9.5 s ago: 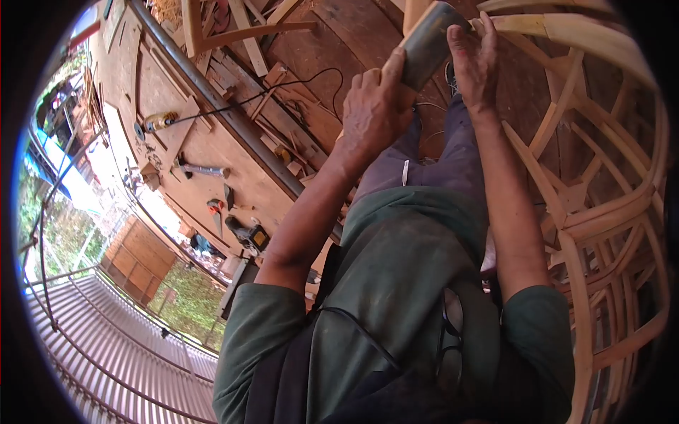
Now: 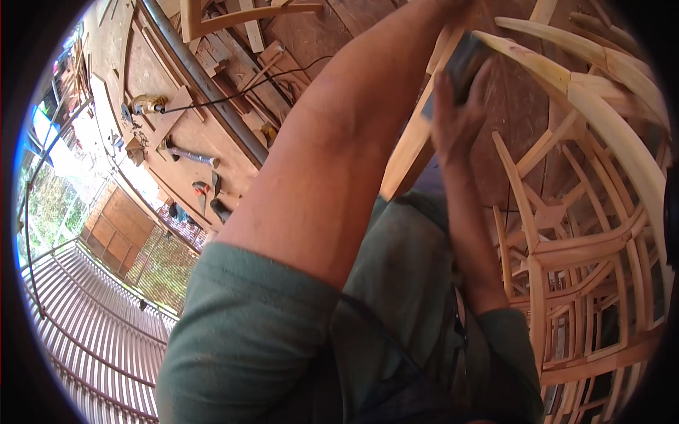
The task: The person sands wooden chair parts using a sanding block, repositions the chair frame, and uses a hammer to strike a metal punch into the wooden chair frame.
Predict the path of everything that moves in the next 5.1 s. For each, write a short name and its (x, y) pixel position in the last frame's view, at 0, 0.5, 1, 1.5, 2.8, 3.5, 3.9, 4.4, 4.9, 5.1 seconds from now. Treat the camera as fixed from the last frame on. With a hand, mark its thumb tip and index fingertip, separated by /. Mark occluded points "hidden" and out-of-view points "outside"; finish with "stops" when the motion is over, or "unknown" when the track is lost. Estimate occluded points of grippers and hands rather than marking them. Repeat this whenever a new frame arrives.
wooden sanding block with dark sandpaper: hidden (446, 96) (455, 77) (453, 84) (446, 168) (442, 113) (432, 111) (422, 130) (432, 169) (429, 155)
wooden chair frame with curved back: hidden outside outside (444, 46) (438, 34) (457, 6) (465, 7) (471, 6) outside outside

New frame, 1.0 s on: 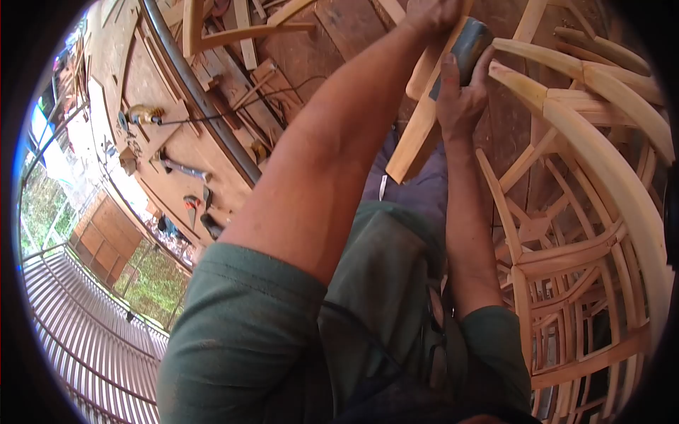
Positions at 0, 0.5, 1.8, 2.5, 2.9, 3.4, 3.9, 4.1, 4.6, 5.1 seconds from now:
wooden sanding block with dark sandpaper: (435, 101) (434, 107) (427, 185) (423, 134) (414, 133) (404, 150) (414, 186) (411, 173) (353, 149) (343, 132)
wooden chair frame with curved back: (302, 8) (426, 71) (420, 61) (440, 32) (448, 32) (454, 31) outside stops
left hand: outside outside (408, 159)/(402, 149) (420, 51)/(432, 61) (423, 44)/(438, 57) (424, 51)/(435, 58) (391, 79)/(399, 80) (381, 160)/(410, 164) (367, 170)/(363, 145) (357, 148)/(338, 112)
right hand: (444, 62)/(486, 55) (441, 65)/(485, 57) (450, 154)/(481, 132) (413, 94)/(465, 73) (406, 91)/(460, 69) (396, 117)/(440, 91) (404, 172)/(438, 145) (399, 162)/(446, 138) (405, 113)/(441, 93) (427, 120)/(433, 102)

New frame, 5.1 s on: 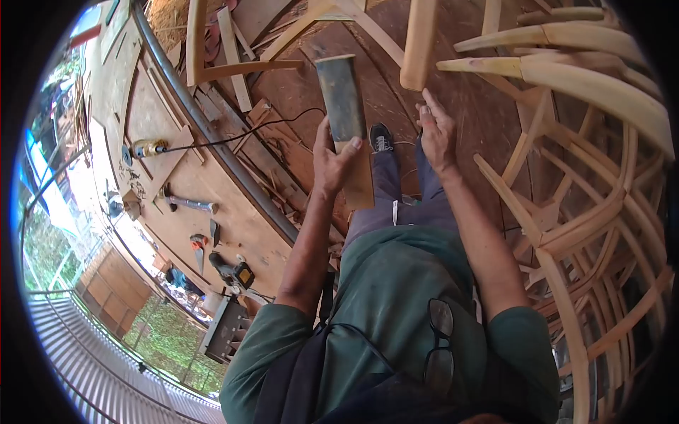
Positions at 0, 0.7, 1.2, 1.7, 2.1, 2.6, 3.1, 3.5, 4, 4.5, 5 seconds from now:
wooden sanding block with dark sandpaper: (348, 129) (398, 118) (398, 70) (384, 104) (388, 103) (395, 84) (341, 149) (214, 222) (206, 199) (196, 191) (196, 191)
wooden chair frame with curved back: (337, 8) outside outside outside outside outside outside (304, 3) outside outside outside
left hand: (364, 140)/(340, 114) (399, 140)/(396, 92) (398, 93)/(389, 53) (392, 84)/(380, 72) (395, 88)/(372, 61) (396, 53)/(374, 34) (344, 145)/(323, 118) (204, 213)/(187, 223) (188, 189)/(180, 205) (204, 47)/(184, 50) (215, 57)/(203, 60)
right hand: (423, 108)/(425, 94) (407, 95)/(413, 82) (411, 92)/(413, 75) (424, 76)/(425, 61) (442, 3)/(441, 16) (435, 2)/(431, 17) (398, 4)/(427, 21) (400, 13)/(430, 28) (407, 15)/(434, 23) (404, 23)/(428, 19) (438, 37)/(449, 31)

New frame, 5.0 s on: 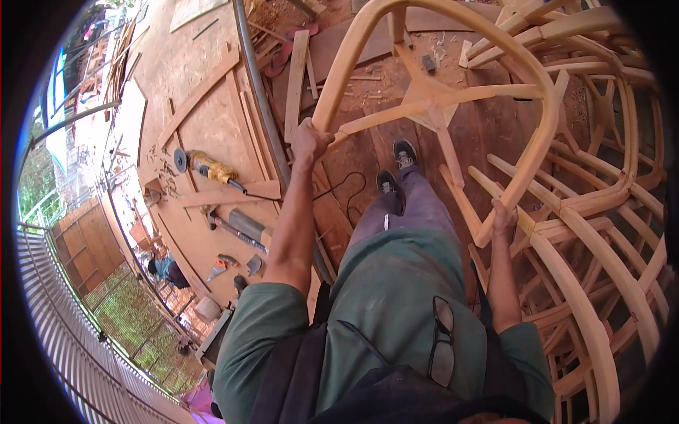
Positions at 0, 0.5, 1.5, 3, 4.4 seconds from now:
wooden chair frame with curved back: (430, 102) (428, 145) (423, 153) stops
left hand: (332, 136)/(315, 128) (340, 214)/(328, 207) (364, 86)/(349, 96) (274, 258)/(271, 258) (275, 257)/(269, 260)
right hand: (494, 201)/(502, 194) (491, 241)/(500, 237) (490, 244)/(502, 238) (444, 204)/(451, 207) (436, 210)/(444, 206)

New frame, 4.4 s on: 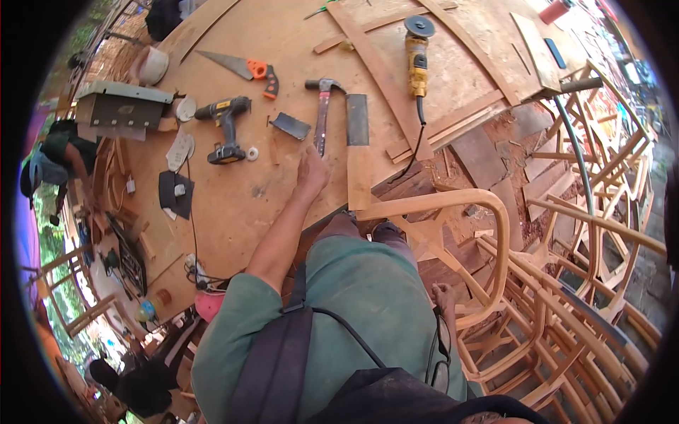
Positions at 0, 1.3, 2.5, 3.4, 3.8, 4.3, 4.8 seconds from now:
thin metal punch: (521, 58) hidden (541, 183) hidden hidden hidden outside
left hand: (329, 159)/(314, 149) (324, 97)/(306, 86) (319, 96)/(299, 89) (483, 66)/(496, 31) outside outside (434, 351)/(467, 332)
right hand: (433, 284)/(434, 286) (515, 76)/(525, 75) (544, 182)/(540, 180) outside outside outside outside

